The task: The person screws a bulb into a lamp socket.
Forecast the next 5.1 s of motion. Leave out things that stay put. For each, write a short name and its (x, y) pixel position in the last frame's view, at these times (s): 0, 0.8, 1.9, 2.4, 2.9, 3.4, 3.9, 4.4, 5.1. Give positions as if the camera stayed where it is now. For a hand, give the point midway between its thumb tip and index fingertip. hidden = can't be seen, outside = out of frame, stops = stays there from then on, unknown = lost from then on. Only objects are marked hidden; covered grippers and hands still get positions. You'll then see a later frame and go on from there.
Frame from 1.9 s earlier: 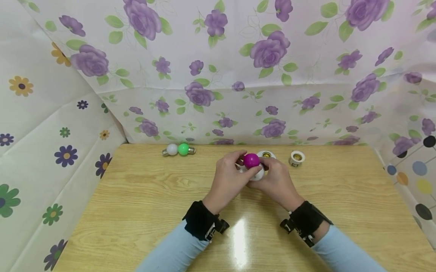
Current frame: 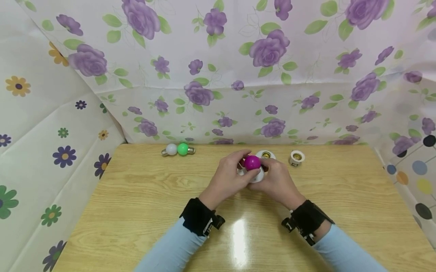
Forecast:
magenta light bulb: (252, 162) (247, 161) (250, 165) (253, 162) (252, 161) (249, 167) (246, 170) (241, 163) (217, 143)
white round flat-base lamp socket: (257, 176) (255, 175) (257, 177) (254, 174) (252, 173) (249, 178) (246, 181) (241, 174) (218, 152)
left hand: (253, 162) (249, 162) (252, 166) (240, 160) (238, 169) (243, 173) (245, 176) (239, 169) (217, 151)
right hand: (246, 172) (244, 172) (246, 174) (250, 173) (248, 172) (244, 176) (241, 179) (242, 173) (256, 165)

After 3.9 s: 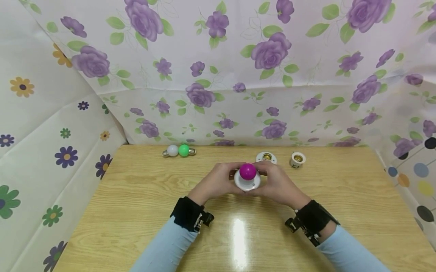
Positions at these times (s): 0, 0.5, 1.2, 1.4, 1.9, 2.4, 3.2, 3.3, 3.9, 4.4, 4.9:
magenta light bulb: (247, 172) (242, 164) (218, 144) (216, 144) (215, 147) stops
white round flat-base lamp socket: (247, 182) (243, 175) (219, 153) (218, 154) (215, 156) stops
left hand: (246, 178) (240, 171) (218, 153) (218, 154) (215, 158) (214, 160) (213, 160) (213, 160) (207, 153) (217, 155) (227, 170)
right hand: (242, 181) (243, 174) (257, 167) (257, 167) (257, 169) (258, 170) (256, 170) (256, 170) (265, 162) (282, 152) (293, 155)

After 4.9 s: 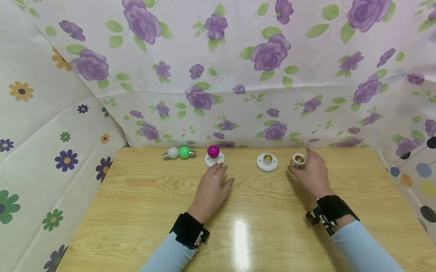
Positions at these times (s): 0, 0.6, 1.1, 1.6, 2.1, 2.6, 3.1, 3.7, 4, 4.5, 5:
small white plug-in lamp socket: (299, 160) (300, 161) (300, 162) (298, 162) (287, 163) (279, 166) (276, 168) (274, 165) (272, 166) (268, 168) (264, 170)
green light bulb: (185, 153) (185, 153) (185, 153) (185, 153) (185, 153) (194, 153) (195, 155) (196, 159) (196, 159) (195, 151) (207, 147)
white light bulb: (172, 153) (172, 153) (172, 153) (172, 153) (172, 153) (172, 153) (172, 153) (168, 169) (148, 178) stops
left hand: (227, 172) (227, 174) (227, 173) (210, 165) (192, 150) (191, 150) (191, 155) (191, 160) (192, 160) (190, 152) (204, 145)
right hand: (294, 157) (290, 162) (291, 163) (289, 163) (281, 164) (273, 167) (270, 169) (267, 168) (266, 168) (262, 170) (258, 173)

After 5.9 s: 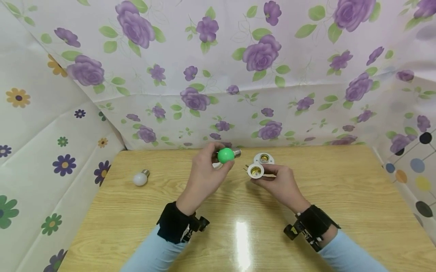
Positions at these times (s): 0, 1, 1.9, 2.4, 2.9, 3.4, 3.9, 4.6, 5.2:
green light bulb: (226, 156) (242, 164) stops
left hand: (227, 155) (242, 164) stops
right hand: (250, 174) (244, 175) (241, 175) stops

